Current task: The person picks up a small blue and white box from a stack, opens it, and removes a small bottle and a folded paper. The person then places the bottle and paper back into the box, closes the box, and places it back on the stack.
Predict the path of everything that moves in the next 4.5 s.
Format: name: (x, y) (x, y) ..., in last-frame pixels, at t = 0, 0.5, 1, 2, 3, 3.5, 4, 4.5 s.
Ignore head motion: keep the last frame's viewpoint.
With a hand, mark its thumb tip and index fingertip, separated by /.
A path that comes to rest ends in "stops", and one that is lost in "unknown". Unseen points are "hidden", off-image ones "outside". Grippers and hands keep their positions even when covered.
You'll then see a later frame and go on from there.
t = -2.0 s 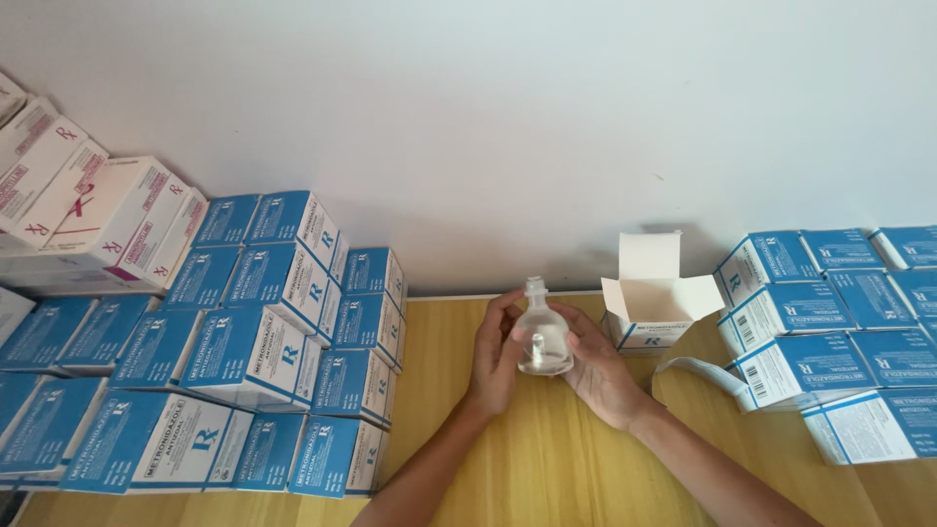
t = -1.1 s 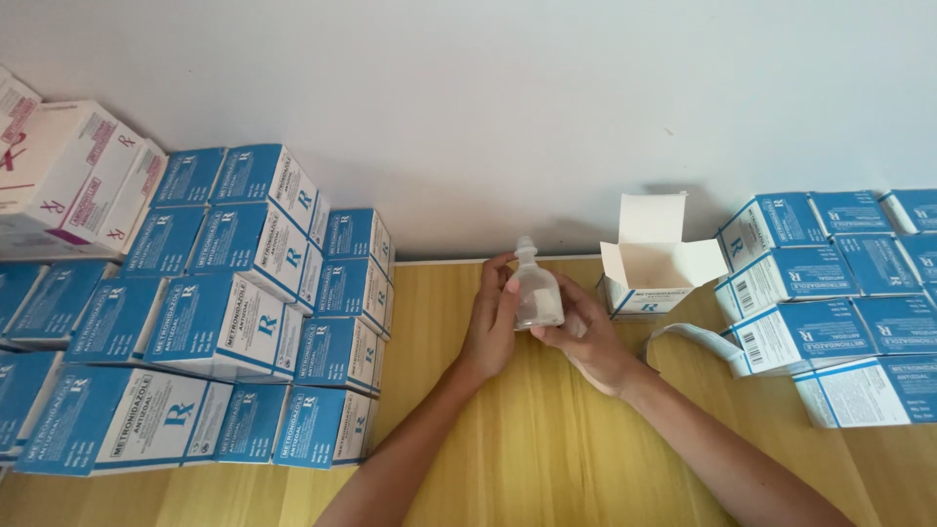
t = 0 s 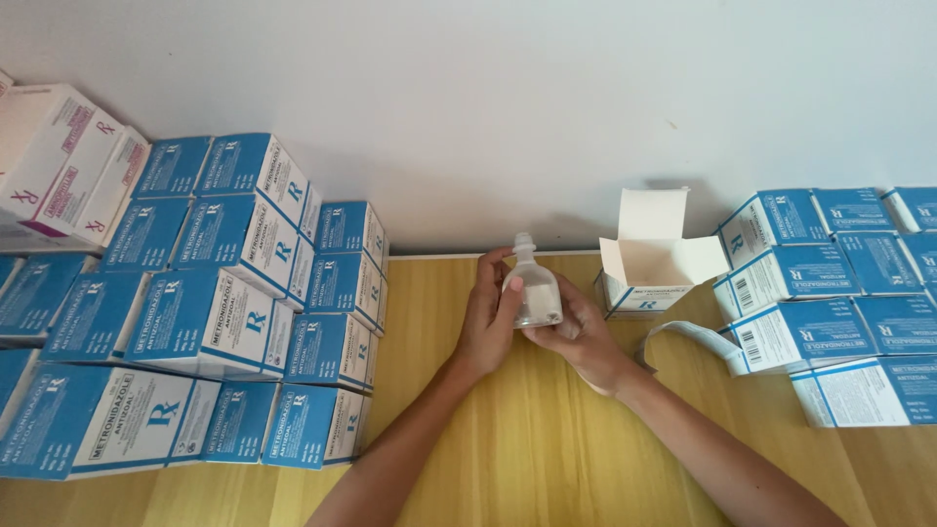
left hand: (517, 280)/(515, 252) (522, 280)/(518, 253) (537, 289)/(535, 272) (516, 278)/(529, 271) (504, 271)/(524, 287) (527, 288)/(533, 283) (518, 278)/(519, 257) (513, 278)/(514, 258)
right hand: (530, 330)/(528, 275) (530, 332)/(531, 277) (557, 339)/(534, 276) (579, 301)/(544, 267) (559, 295)/(544, 265) (541, 313)/(538, 272) (559, 290)/(533, 268) (555, 294)/(534, 267)

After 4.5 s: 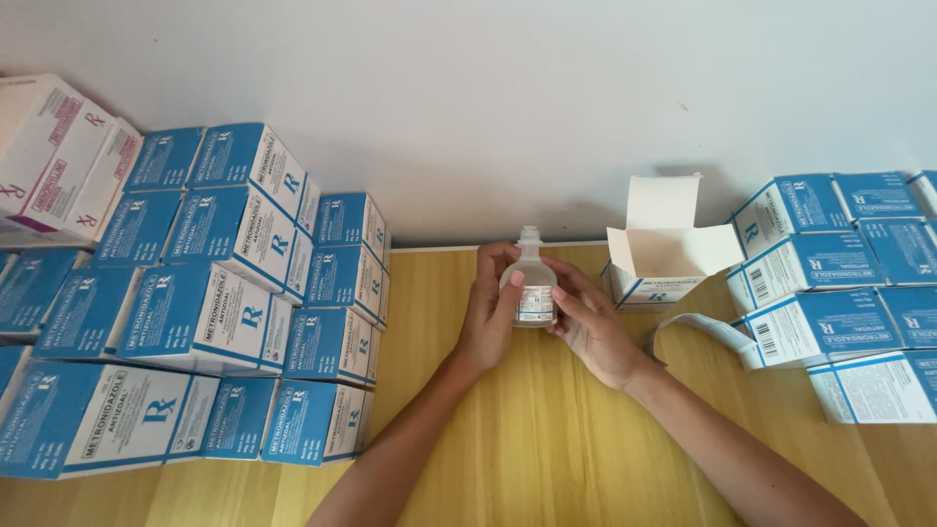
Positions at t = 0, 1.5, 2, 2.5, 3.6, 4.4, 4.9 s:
small clear plastic bottle: (530, 284) (526, 293) (530, 311) (554, 354) (560, 391) stops
small blue and white medicine box: (656, 271) (656, 271) (656, 271) (656, 271) (656, 271) (591, 290) (566, 295)
left hand: (517, 275)/(518, 254) (522, 280)/(513, 252) (542, 269)/(547, 259) (552, 348)/(546, 329) (611, 307)/(617, 244) (548, 271)/(547, 271) (534, 270)/(518, 283)
right hand: (560, 291)/(539, 263) (541, 307)/(530, 276) (535, 337)/(534, 277) (556, 393)/(553, 315) (712, 243)/(744, 241) (649, 245)/(646, 243) (622, 258)/(620, 255)

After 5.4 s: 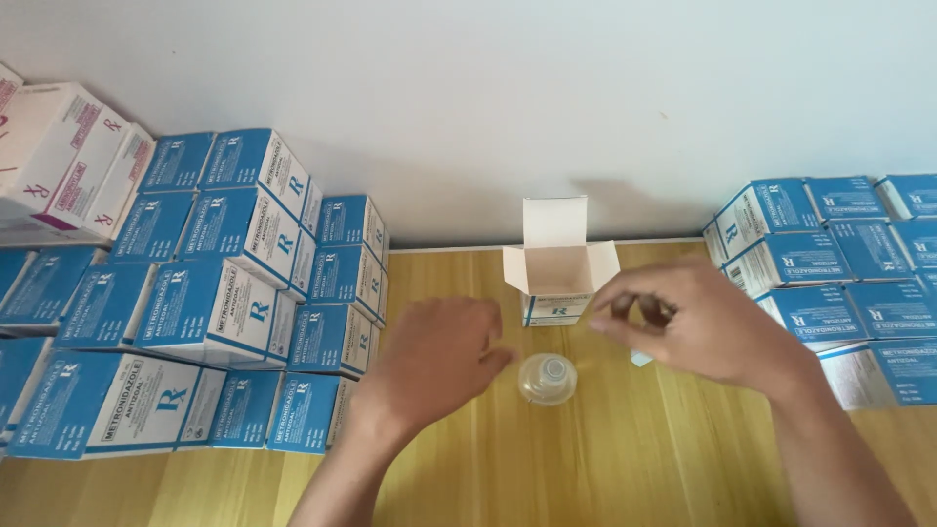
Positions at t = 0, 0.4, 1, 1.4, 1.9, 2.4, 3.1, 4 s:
small clear plastic bottle: (548, 378) (548, 379) (552, 360) (571, 275) (573, 235) (563, 249) (559, 261) (552, 265)
left hand: (509, 354)/(485, 343) (523, 409)/(509, 369) (526, 380)/(532, 346) (557, 295)/(546, 253) (545, 267)/(538, 224) (539, 275)/(531, 229) (533, 286)/(532, 245) (553, 260)/(548, 224)
right hand: (587, 331)/(587, 317) (569, 412)/(555, 354) (562, 396)/(569, 339) (591, 306)/(597, 234) (594, 261)/(605, 211) (578, 276)/(591, 225) (573, 286)/(582, 240) (569, 288)/(573, 246)

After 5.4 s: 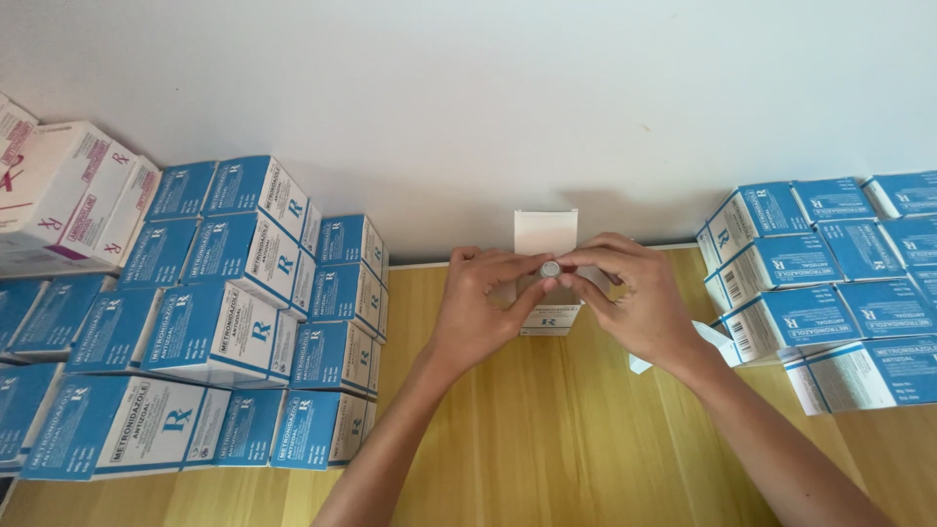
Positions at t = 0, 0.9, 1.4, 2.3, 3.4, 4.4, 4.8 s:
folded white paper leaflet: (703, 332) (703, 332) (703, 332) (703, 332) (703, 332) (703, 332) (667, 325)
left hand: (551, 287)/(551, 263) (545, 295)/(550, 282) (545, 291)/(549, 276) (544, 289)/(548, 279) (540, 288)/(547, 273) (581, 307)/(592, 294) (647, 413)/(680, 375)
right hand: (566, 279)/(560, 263) (563, 295)/(559, 279) (558, 298)/(556, 276) (557, 292)/(554, 274) (563, 290)/(558, 278) (631, 273)/(644, 265) (664, 332)/(654, 289)

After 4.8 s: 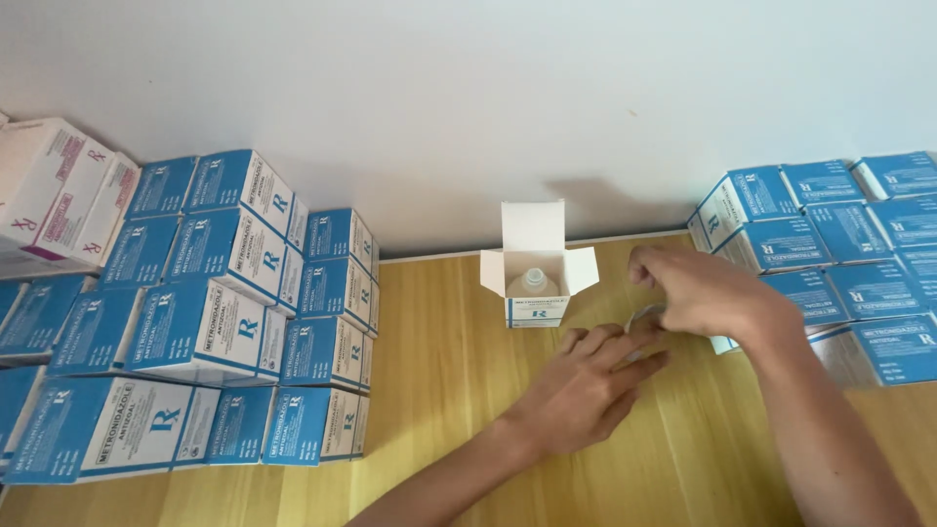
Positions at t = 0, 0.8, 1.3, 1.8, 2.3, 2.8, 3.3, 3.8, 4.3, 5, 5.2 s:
folded white paper leaflet: (650, 312) (672, 295) (584, 244) (557, 240) (542, 251) (538, 263) (535, 268) stops
left hand: (631, 400)/(663, 361) (646, 386)/(656, 349) (564, 304)/(581, 240) (523, 284)/(544, 235) (516, 287)/(536, 239) (522, 278)/(533, 253) (515, 286)/(519, 262) stops
right hand: (648, 319)/(639, 277) (657, 304)/(662, 289) (606, 255)/(612, 247) (574, 267)/(577, 245) (562, 281)/(564, 255) (560, 290)/(553, 270) (560, 291)/(552, 270) (561, 294)/(549, 270) (555, 297)/(545, 284) (554, 297)/(544, 281) (567, 271)/(562, 264)

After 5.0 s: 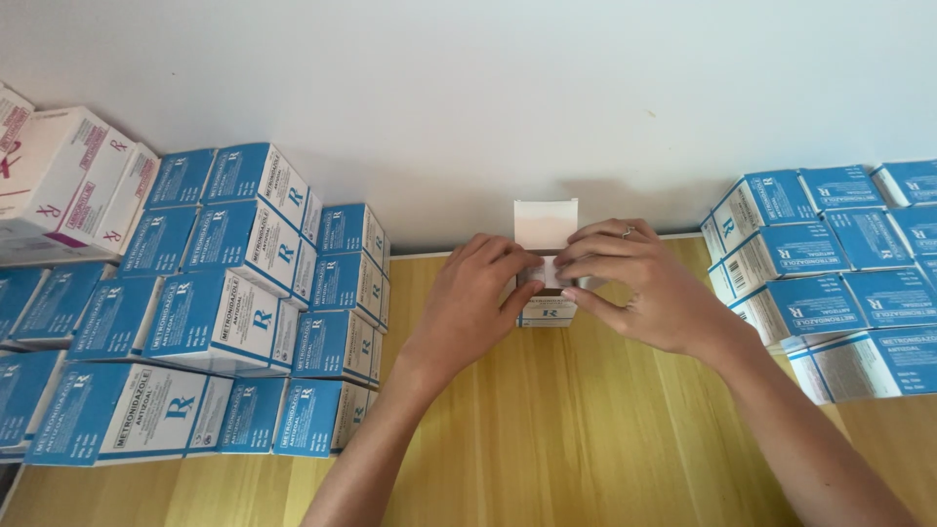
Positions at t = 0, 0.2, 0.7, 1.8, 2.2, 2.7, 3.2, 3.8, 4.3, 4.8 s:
left hand: (534, 283)/(534, 263) (537, 285)/(535, 263) (479, 253)/(479, 217) (505, 267)/(517, 224) (531, 271)/(534, 250) (536, 271)/(510, 205) (538, 275)/(531, 245) (534, 279)/(504, 237) (517, 288)/(539, 255) (530, 277)/(522, 226)
right hand: (569, 298)/(560, 281) (584, 271)/(579, 265) (615, 247)/(614, 233) (576, 279)/(574, 264) (572, 272)/(571, 260) (573, 273)/(596, 202) (571, 271)/(580, 239) (571, 278)/(583, 250) (581, 287)/(572, 247) (559, 294)/(578, 243)

